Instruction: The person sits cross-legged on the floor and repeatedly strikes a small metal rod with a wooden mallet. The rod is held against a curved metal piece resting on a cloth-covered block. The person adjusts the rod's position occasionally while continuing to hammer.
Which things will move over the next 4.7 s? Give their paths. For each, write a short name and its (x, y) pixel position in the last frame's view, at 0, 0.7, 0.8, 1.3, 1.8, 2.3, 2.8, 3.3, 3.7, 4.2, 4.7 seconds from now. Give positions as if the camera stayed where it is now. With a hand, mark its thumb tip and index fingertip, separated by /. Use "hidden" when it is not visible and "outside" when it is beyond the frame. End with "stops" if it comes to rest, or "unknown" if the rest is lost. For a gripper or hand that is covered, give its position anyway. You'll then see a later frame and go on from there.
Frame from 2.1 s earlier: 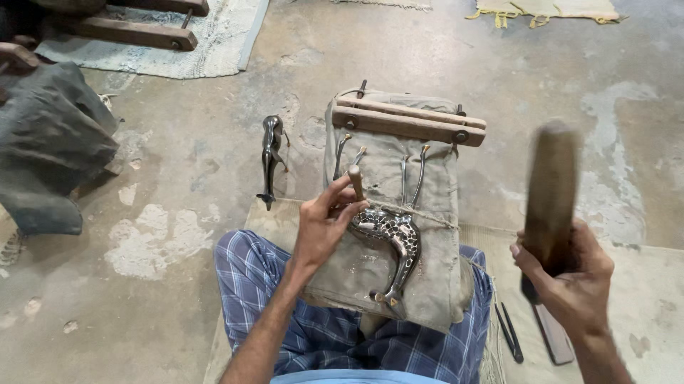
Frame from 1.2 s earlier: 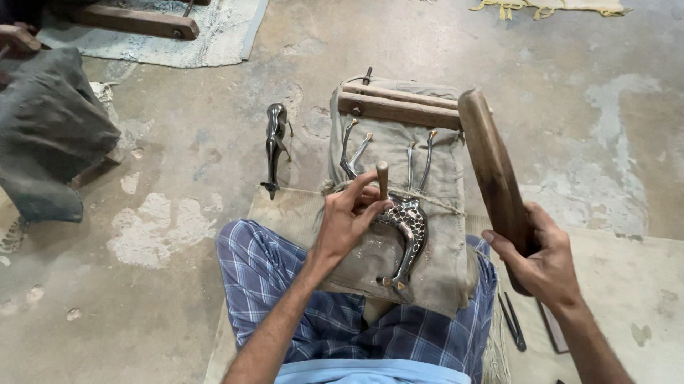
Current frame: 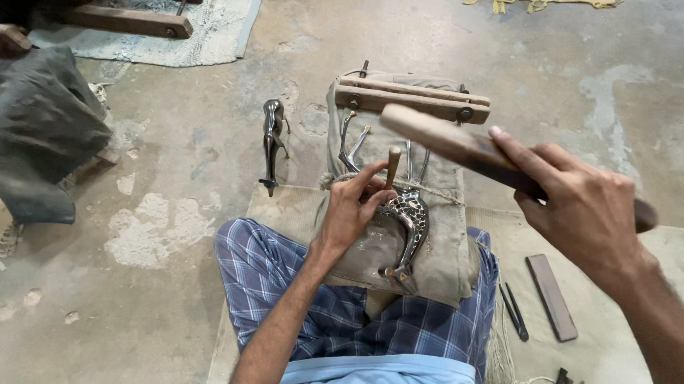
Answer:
long flat wooden mallet: (515, 169) (526, 177) (520, 165) (532, 176) (535, 182) (518, 173) (519, 182) (520, 192) (537, 195) stops
small brownish metal rod (chisel): (391, 171) (391, 172) (392, 171) (392, 173) (392, 176) (394, 178) (395, 183) (394, 187) stops
left hand: (391, 193)/(390, 163) (391, 193)/(392, 162) (391, 194)/(392, 162) (391, 194)/(392, 164) (391, 195)/(393, 163) (392, 199)/(391, 165) (390, 201)/(391, 170) (388, 204)/(389, 176) stops
right hand: (517, 195)/(501, 138) (528, 195)/(504, 154) (517, 192)/(509, 136) (536, 186)/(501, 150) (527, 193)/(499, 155) (525, 204)/(523, 151) (528, 205)/(520, 160) (528, 208)/(516, 168) (545, 199)/(510, 173) (538, 202)/(508, 175) (533, 204)/(514, 164)

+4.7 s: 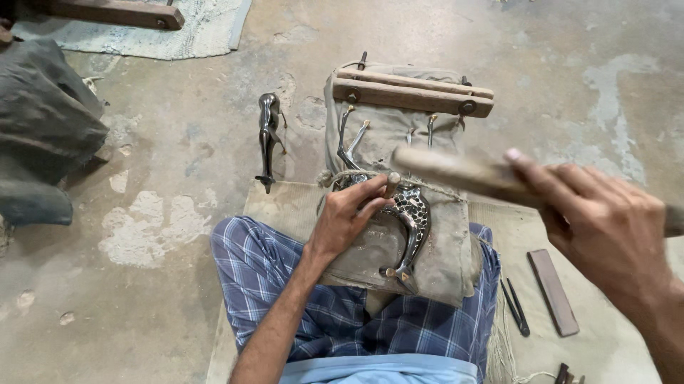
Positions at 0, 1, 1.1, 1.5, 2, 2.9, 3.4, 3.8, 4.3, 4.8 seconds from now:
long flat wooden mallet: (543, 190) (610, 184) (599, 216) (576, 190) (514, 203) (493, 220) (507, 212) (497, 202) (500, 163) (497, 158)
small brownish metal rod (chisel): (391, 188) (342, 170) (349, 171) (371, 179) (383, 162) (393, 168) (394, 146) (394, 151) (398, 151) (402, 150)
left hand: (384, 203)/(385, 174) (349, 190)/(332, 154) (356, 189)/(349, 157) (373, 197)/(372, 165) (383, 191)/(382, 147) (382, 192)/(394, 153) (387, 176)/(391, 134) (392, 180)/(392, 148) (386, 178)/(397, 142) (391, 177)/(398, 140)
right hand: (536, 199)/(517, 158) (529, 224)/(552, 198) (515, 232)/(546, 216) (477, 232)/(487, 225) (490, 257)/(504, 229) (472, 261)/(492, 232) (484, 254)/(497, 238) (484, 238)/(501, 202) (490, 201)/(508, 161) (496, 186)/(494, 137)

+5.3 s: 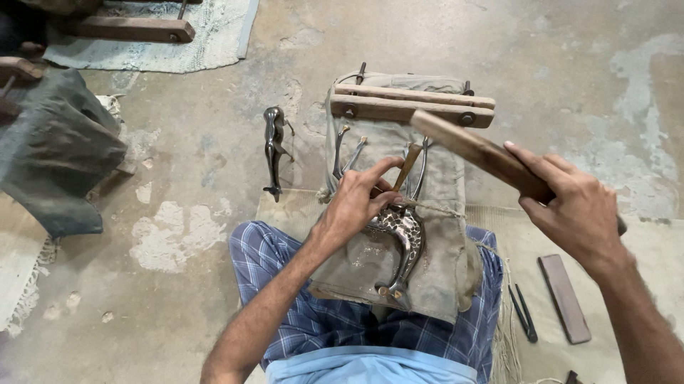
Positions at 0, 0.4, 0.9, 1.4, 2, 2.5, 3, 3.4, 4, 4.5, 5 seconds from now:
long flat wooden mallet: (515, 173) (519, 180) (518, 183) (521, 163) (523, 167) (525, 162) (520, 172) (524, 188) (520, 185) stops
right hand: (530, 202)/(516, 151) (527, 209)/(512, 160) (526, 217)/(511, 166) (523, 195)/(528, 141) (523, 203)/(522, 146) (527, 197)/(531, 145) (530, 201)/(525, 152) (529, 214)/(517, 164) (533, 217)/(528, 169) (522, 215)/(526, 162) (518, 221)/(526, 169)

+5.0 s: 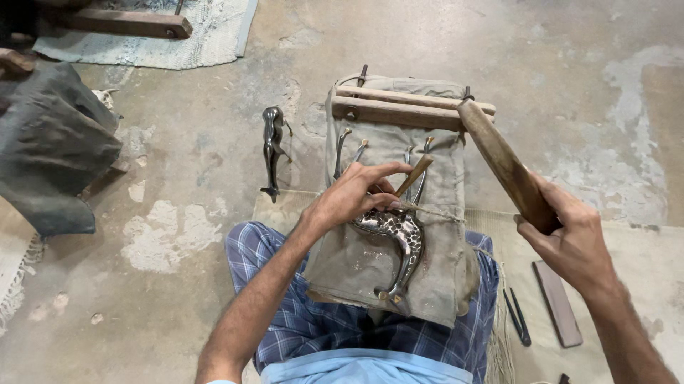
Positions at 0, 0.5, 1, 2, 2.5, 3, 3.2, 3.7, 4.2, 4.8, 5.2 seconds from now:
long flat wooden mallet: (517, 182) (520, 189) (508, 206) (519, 208) (519, 208) (518, 203) (518, 211) (530, 193) (520, 202) (528, 189) (519, 209)
right hand: (516, 222)/(525, 172) (515, 228)/(527, 176) (518, 240)/(516, 190) (521, 242)/(531, 189) (524, 241)/(531, 190) (531, 236)/(530, 186) (527, 240)/(520, 191) (531, 225)/(544, 175) (531, 227)/(531, 179) (523, 223)/(538, 172) (527, 240)/(522, 192)

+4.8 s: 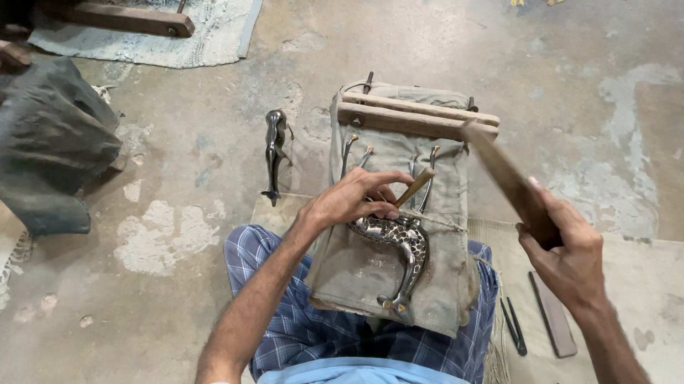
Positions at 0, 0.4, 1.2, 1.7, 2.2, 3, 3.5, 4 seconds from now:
long flat wooden mallet: (526, 198) (515, 217) (515, 220) (513, 222) (520, 214) (523, 215) (520, 217) (532, 222)
small brownish metal rod (chisel): (414, 188) (413, 190) (414, 192) (415, 194) (413, 188) (417, 195) (419, 196) (394, 175)
left hand: (397, 213)/(414, 180) (397, 212)/(414, 178) (395, 213)/(417, 180) (394, 217)/(418, 185) (395, 211)/(414, 179) (398, 218)/(420, 187) (398, 217)/(421, 187) (388, 198)/(395, 162)
right hand: (520, 231)/(537, 182) (523, 247)/(520, 200) (523, 245)/(521, 202) (519, 247)/(531, 202) (521, 242)/(537, 198) (516, 242)/(536, 200) (510, 249)/(534, 203) (514, 254)/(536, 218)

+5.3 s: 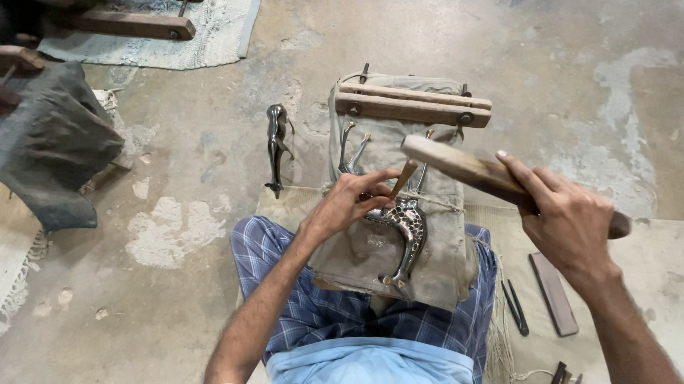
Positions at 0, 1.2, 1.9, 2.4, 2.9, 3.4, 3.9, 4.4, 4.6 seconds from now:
long flat wooden mallet: (513, 187) (511, 180) (516, 168) (511, 171) (505, 177) (515, 191) (518, 198) (510, 205) (513, 199)
right hand: (518, 197)/(508, 161) (520, 205)/(502, 162) (518, 202)/(524, 148) (515, 208)/(521, 155) (519, 216)/(513, 165) (524, 219)/(509, 176) (529, 224)/(511, 179) (515, 226)/(496, 186) (513, 219)/(496, 177)

